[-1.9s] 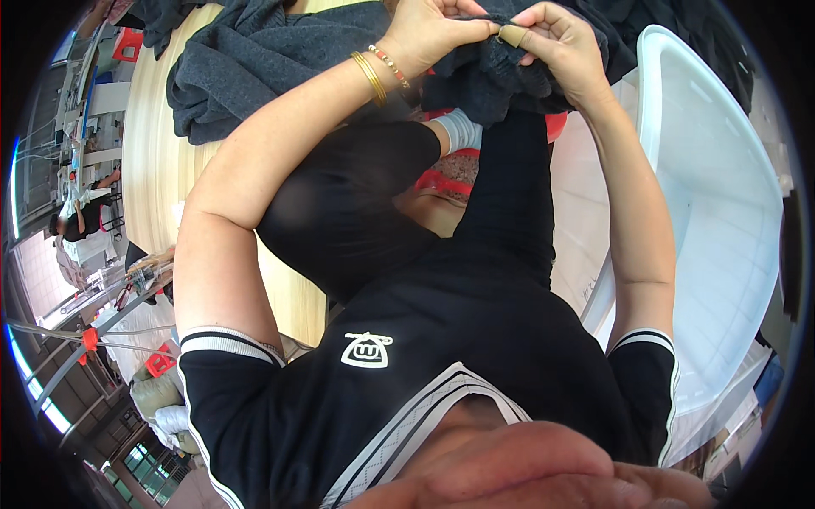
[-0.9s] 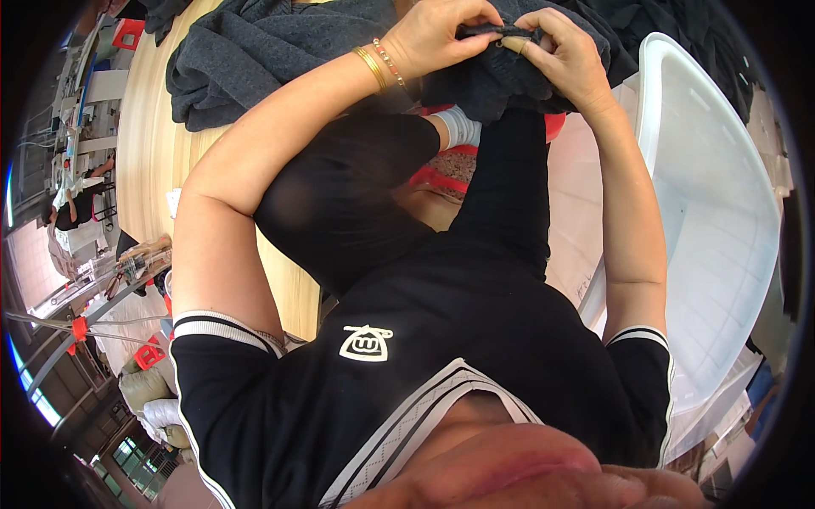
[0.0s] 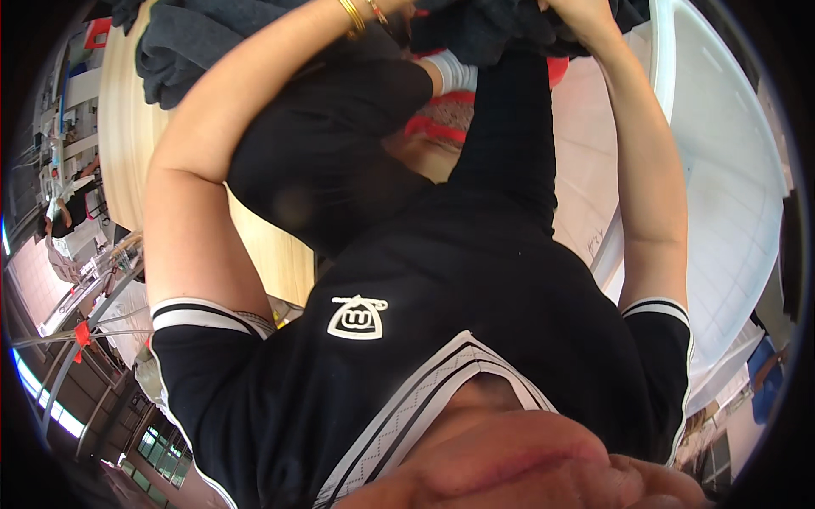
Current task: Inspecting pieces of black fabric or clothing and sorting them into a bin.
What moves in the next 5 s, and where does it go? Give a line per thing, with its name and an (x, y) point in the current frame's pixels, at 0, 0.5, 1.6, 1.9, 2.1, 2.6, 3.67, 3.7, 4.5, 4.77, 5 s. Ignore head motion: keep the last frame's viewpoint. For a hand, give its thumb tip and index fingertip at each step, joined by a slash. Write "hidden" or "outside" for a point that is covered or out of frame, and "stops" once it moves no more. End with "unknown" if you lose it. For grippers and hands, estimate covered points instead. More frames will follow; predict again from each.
dark grey knit garment: (494, 28) (519, 58) (499, 18) (497, 18) (496, 21) (495, 18) (503, 11) (504, 14) stops

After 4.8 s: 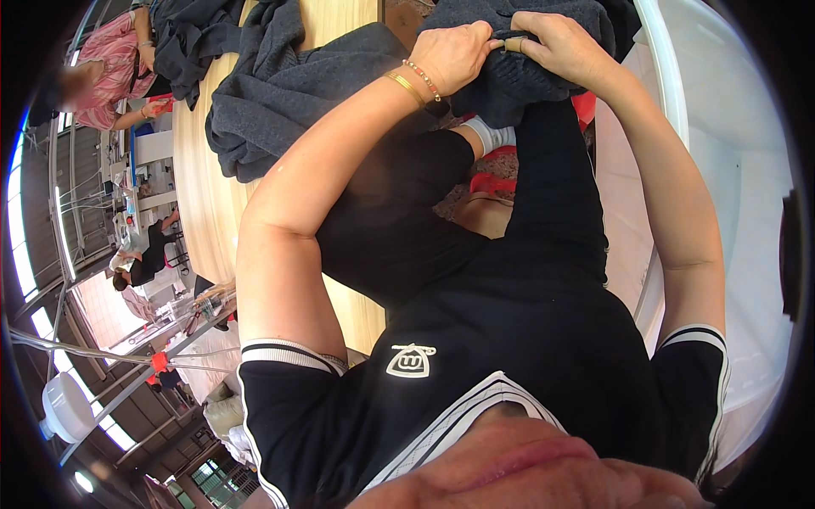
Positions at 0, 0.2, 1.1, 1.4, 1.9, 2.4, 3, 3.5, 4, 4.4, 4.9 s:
dark grey knit garment: (522, 73) (521, 71) (522, 71) (519, 67) (512, 60) (522, 56) (521, 57) (534, 61) (518, 62) (543, 92) (523, 67)
left hand: (498, 44)/(479, 39) (499, 40)/(480, 38) (505, 54)/(490, 40) (502, 52)/(486, 42) (505, 33)/(486, 34) (536, 43)/(514, 35) (536, 40)/(519, 41) (540, 43)/(531, 48) (481, 117)/(475, 110) (537, 90)/(529, 84) (494, 118)/(477, 102)
right hand: (516, 42)/(518, 30) (518, 37)/(521, 28) (518, 49)/(523, 43) (518, 46)/(520, 35) (517, 34)/(525, 26) (547, 23)/(551, 31) (542, 32)/(552, 39) (552, 35)/(561, 41) (535, 95)/(556, 103) (532, 27)/(568, 4) (533, 58)/(550, 55)

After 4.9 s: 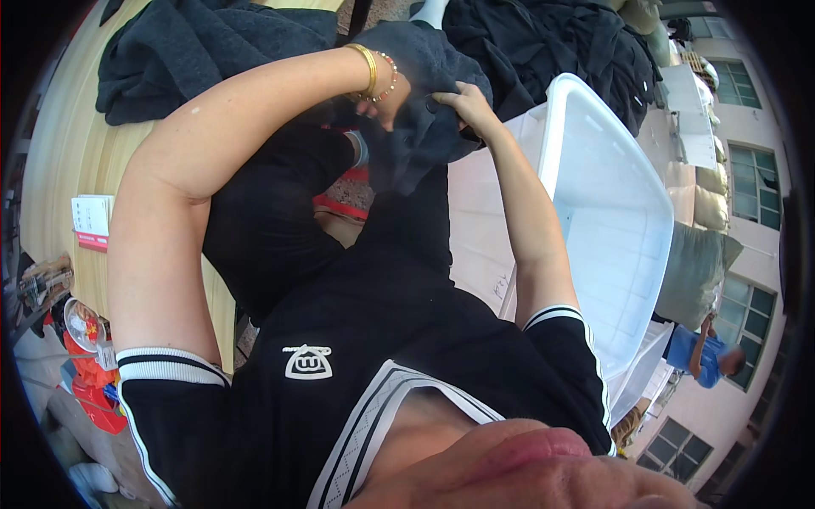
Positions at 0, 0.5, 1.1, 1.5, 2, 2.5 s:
dark grey knit garment: (423, 102) (579, 24) hidden hidden hidden hidden
dark grey knit garment: (204, 51) (204, 51) (204, 51) (204, 51) (198, 44) (181, 30)
white and pink card: (92, 221) (92, 221) (92, 221) (91, 225) (89, 266) (92, 250)
left hand: (383, 134)/(371, 116) (400, 80)/(394, 67) (153, 20)/(156, 19) (122, 188)/(102, 186) (117, 215)/(98, 200) (181, 73)/(192, 43)
right hand: (433, 98)/(444, 100) (686, 45)/(681, 45) outside (208, 95)/(199, 62) (236, 44)/(238, 40) (230, 52)/(229, 51)

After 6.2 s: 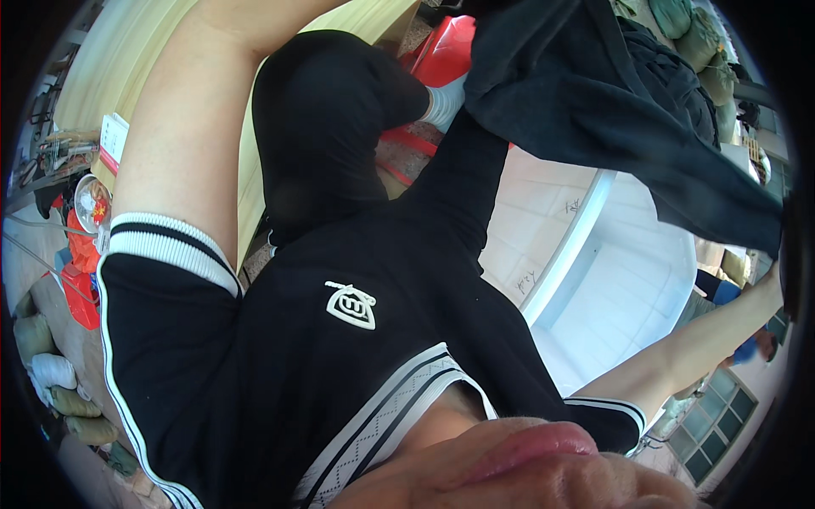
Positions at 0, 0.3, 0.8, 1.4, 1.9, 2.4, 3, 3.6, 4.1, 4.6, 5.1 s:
dark grey knit garment: (592, 95) (599, 71) (514, 60) (518, 61) (516, 64) (501, 65) (497, 67) (490, 75) (486, 79) (498, 73) (498, 69)
left hand: outside outside (504, 25)/(506, 16) (495, 27)/(495, 23) (488, 28)/(497, 24) (479, 46)/(481, 34) (480, 54)/(488, 39) (503, 36)/(501, 25) (496, 45)/(494, 33) (483, 44)/(487, 34) (490, 34)/(492, 27)

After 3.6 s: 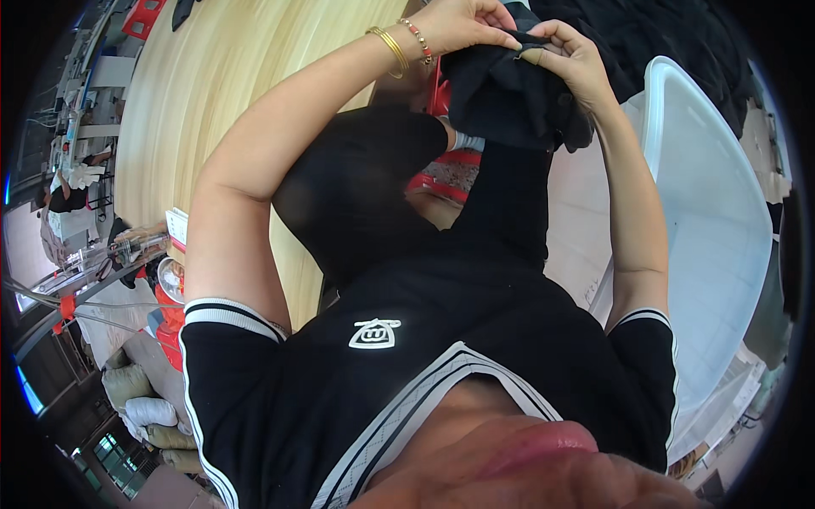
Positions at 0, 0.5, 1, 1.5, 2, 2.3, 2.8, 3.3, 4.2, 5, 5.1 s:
dark grey knit garment: (516, 89) (515, 94) (523, 84) (523, 79) (526, 85) (512, 79) (504, 70) (505, 53) (505, 54) (526, 43) (525, 45)
left hand: (512, 45)/(507, 33) (510, 57)/(504, 44) (498, 58)/(500, 46) (501, 46)/(502, 37) (481, 31)/(474, 24) (452, 44)/(451, 41) (433, 19)/(430, 26) outside outside outside outside
right hand: (527, 52)/(526, 37) (530, 62)/(530, 45) (515, 62)/(521, 53) (515, 52)/(517, 40) (502, 44)/(502, 28) (532, 43)/(528, 36) (562, 48)/(559, 39) (557, 43)/(551, 36) (505, 55)/(522, 36) (569, 31)/(569, 13) (574, 29)/(573, 12)

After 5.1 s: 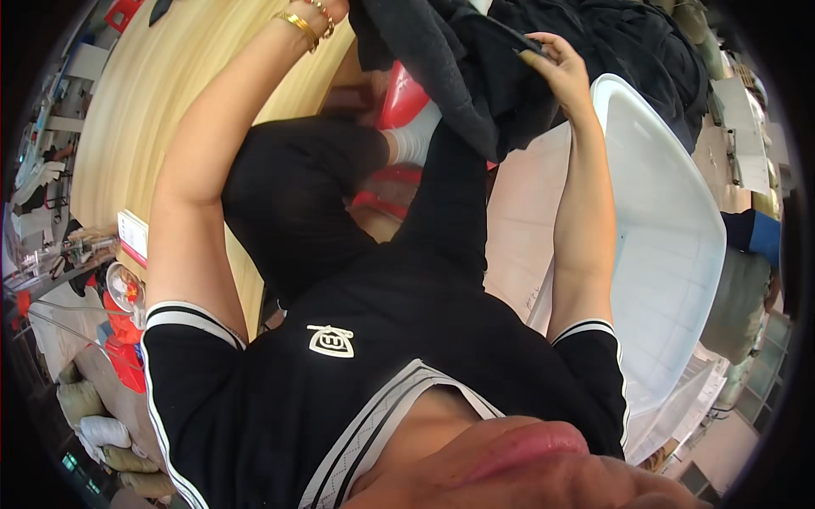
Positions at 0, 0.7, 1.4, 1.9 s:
dark grey knit garment: (471, 66) (473, 94) (464, 104) (461, 104)
left hand: outside (482, 32)/(486, 41) (473, 42)/(476, 46) (478, 52)/(467, 44)
right hand: (520, 50)/(522, 35) (502, 47)/(496, 29) (499, 56)/(486, 40) (493, 56)/(490, 42)

